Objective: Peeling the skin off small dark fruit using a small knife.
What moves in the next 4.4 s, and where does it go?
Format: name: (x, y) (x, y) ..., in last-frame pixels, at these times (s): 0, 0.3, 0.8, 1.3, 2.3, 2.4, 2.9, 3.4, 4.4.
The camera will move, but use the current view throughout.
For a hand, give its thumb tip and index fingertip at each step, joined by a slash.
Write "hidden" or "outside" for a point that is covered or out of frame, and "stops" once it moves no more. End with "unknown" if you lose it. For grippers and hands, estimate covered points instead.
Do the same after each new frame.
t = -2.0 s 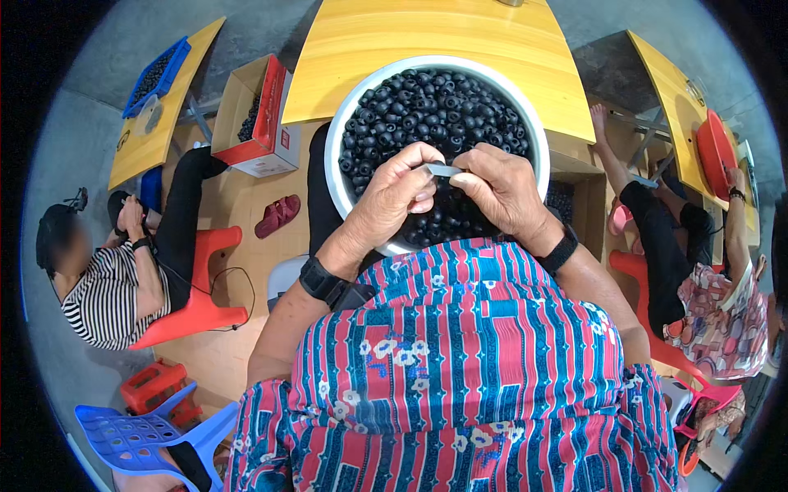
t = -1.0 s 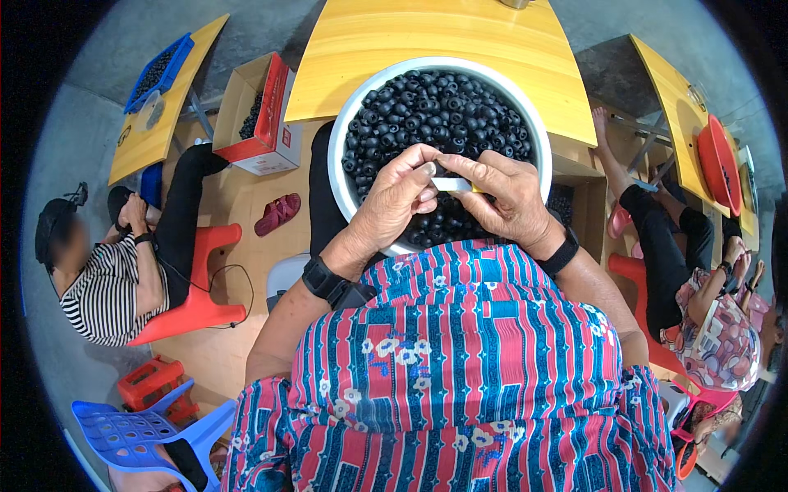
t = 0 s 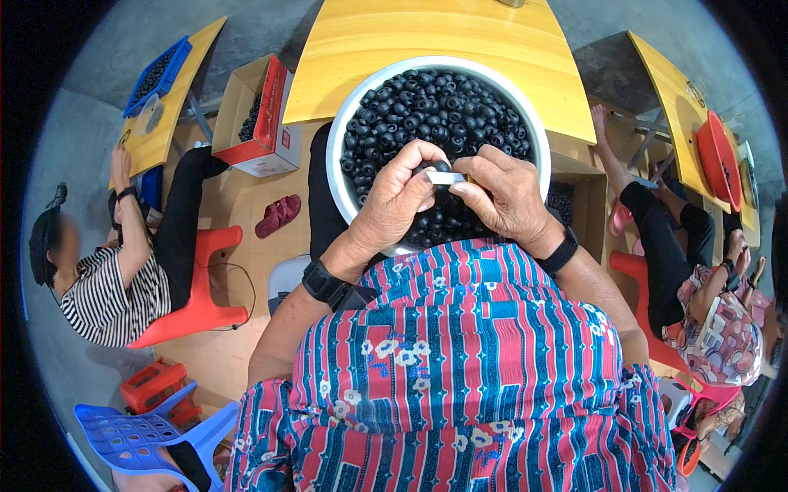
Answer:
small yellow-handled knife: (459, 178) (460, 175) (461, 179) (459, 182) (466, 148) (465, 142) (460, 188) (468, 177) (473, 164)
left hand: (438, 169)/(445, 166) (439, 172)/(448, 170) (439, 172)/(448, 171) (439, 171)/(449, 176) (435, 169)/(447, 178) (430, 165)/(443, 174) (425, 161)/(441, 167) (424, 164)/(441, 170) (382, 154)/(386, 135)
right hand: (453, 192)/(461, 172) (455, 189)/(463, 171) (454, 192)/(463, 174) (454, 192)/(462, 177) (470, 158)/(471, 152) (473, 159)/(466, 146) (457, 197)/(437, 159) (457, 191)/(447, 153) (463, 173)/(456, 144)

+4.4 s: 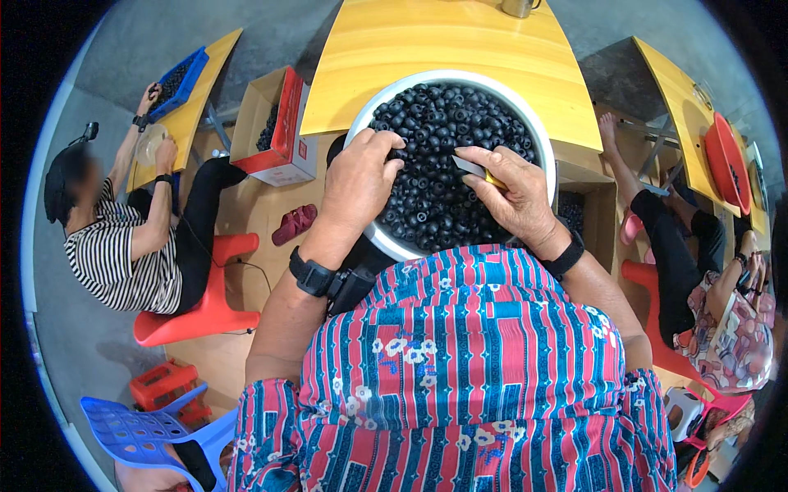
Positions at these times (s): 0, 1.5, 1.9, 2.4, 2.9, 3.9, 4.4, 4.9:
small yellow-handled knife: (480, 172) (464, 182) (464, 183) (465, 182) (467, 187) (480, 176) (470, 194) (469, 179)
small dark round fruit: (398, 155) (443, 170) (444, 172) stops
left hand: (395, 163)/(398, 145) (428, 162)/(445, 166) (430, 166)/(445, 170) stops
right hand: (471, 181)/(464, 153) (460, 189)/(469, 179) (458, 192)/(469, 179) (459, 192)/(469, 181) (460, 196)/(471, 185) (465, 190)/(463, 161) (459, 204)/(445, 167) (462, 193)/(467, 174)

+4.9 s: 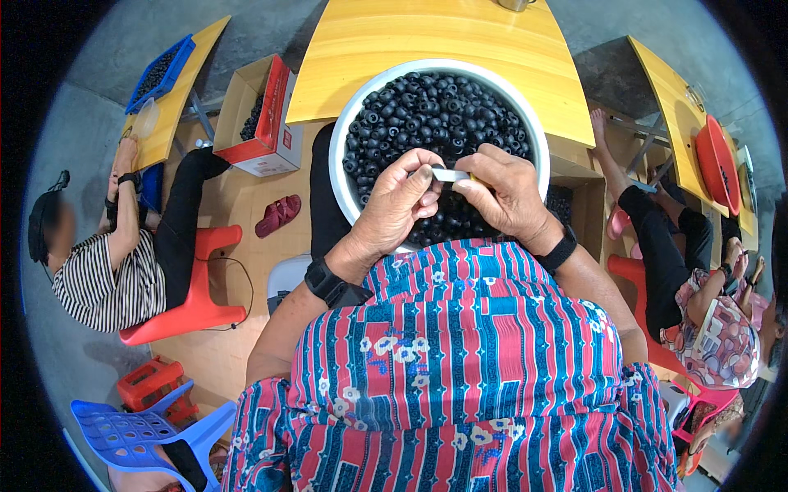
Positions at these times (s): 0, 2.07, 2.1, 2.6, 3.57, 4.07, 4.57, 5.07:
left hand: (427, 166)/(441, 167) (438, 172)/(445, 171) (441, 175)/(447, 173) (436, 174)/(448, 170) (429, 170)/(446, 168) (420, 166)/(439, 175) (426, 173)/(442, 176) (424, 173)/(442, 176)
right hand: (455, 190)/(461, 171) (452, 192)/(447, 161) (453, 192)/(449, 161) (455, 191)/(447, 172) (452, 189)/(451, 165) (450, 197)/(460, 184) stops

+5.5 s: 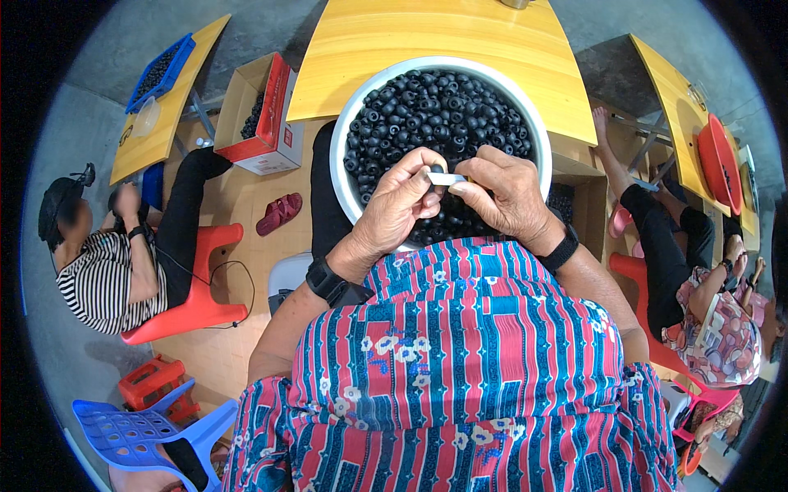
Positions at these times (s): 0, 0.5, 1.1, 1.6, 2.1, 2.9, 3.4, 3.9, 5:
small yellow-handled knife: (459, 180) (457, 161) (460, 181) (461, 179) (461, 180) (463, 152) (463, 190) (464, 190) (491, 153)
right hand: (453, 190)/(466, 178) (461, 167)/(470, 163) (454, 191)/(465, 180) (456, 189)/(466, 178) (455, 190)/(468, 180) (465, 163)/(475, 162) (449, 205)/(436, 156) (453, 199)/(438, 160) (473, 158)/(470, 130)

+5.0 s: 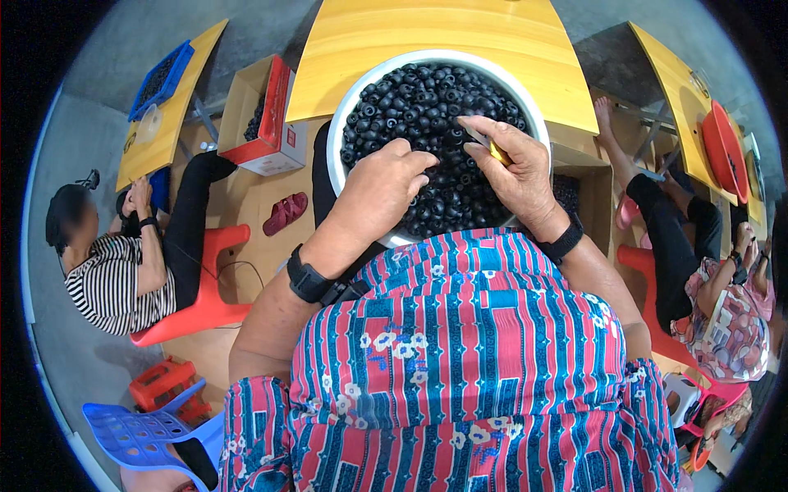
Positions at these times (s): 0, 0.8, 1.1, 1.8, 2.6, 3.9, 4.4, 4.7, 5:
small yellow-handled knife: (488, 144) (473, 150) (459, 172) (470, 169) (465, 181) (456, 177) (455, 174) (464, 138) (464, 141)
left hand: (423, 182)/(430, 162) (419, 152)/(435, 154) (420, 157)/(433, 157) (432, 171)/(441, 165) (439, 176)/(450, 173) (422, 163)/(438, 166) stops
right hand: (470, 149)/(464, 122) (473, 160)/(466, 146) (455, 182)/(462, 171) (453, 184)/(459, 163) (451, 191)/(441, 162) (450, 186)/(457, 169) (451, 186)/(462, 172) (466, 150)/(472, 145) (465, 154)/(470, 149)

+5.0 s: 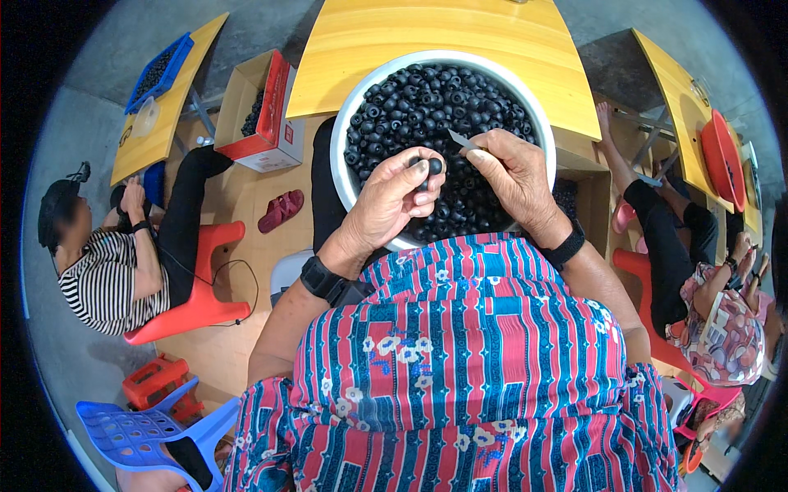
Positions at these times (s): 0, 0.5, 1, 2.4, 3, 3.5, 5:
small yellow-handled knife: (468, 143) (477, 170) (479, 169) (486, 172) (473, 189) (451, 151) (480, 145)
handful of small dark fruit: (427, 166) (439, 172) (444, 177) (445, 178) (436, 166) (447, 72) hidden
left hand: (422, 162)/(441, 167) (443, 173)/(457, 172) (448, 177)/(459, 183) (448, 172)/(456, 178) (438, 161)/(454, 158) (448, 60)/(463, 67) (424, 199)/(435, 183)
right hand: (469, 157)/(474, 151) (454, 189)/(456, 160) (459, 187)/(458, 174) (461, 185)/(455, 167) (469, 177)/(452, 153) (463, 160)/(461, 149) (467, 151)/(469, 143)

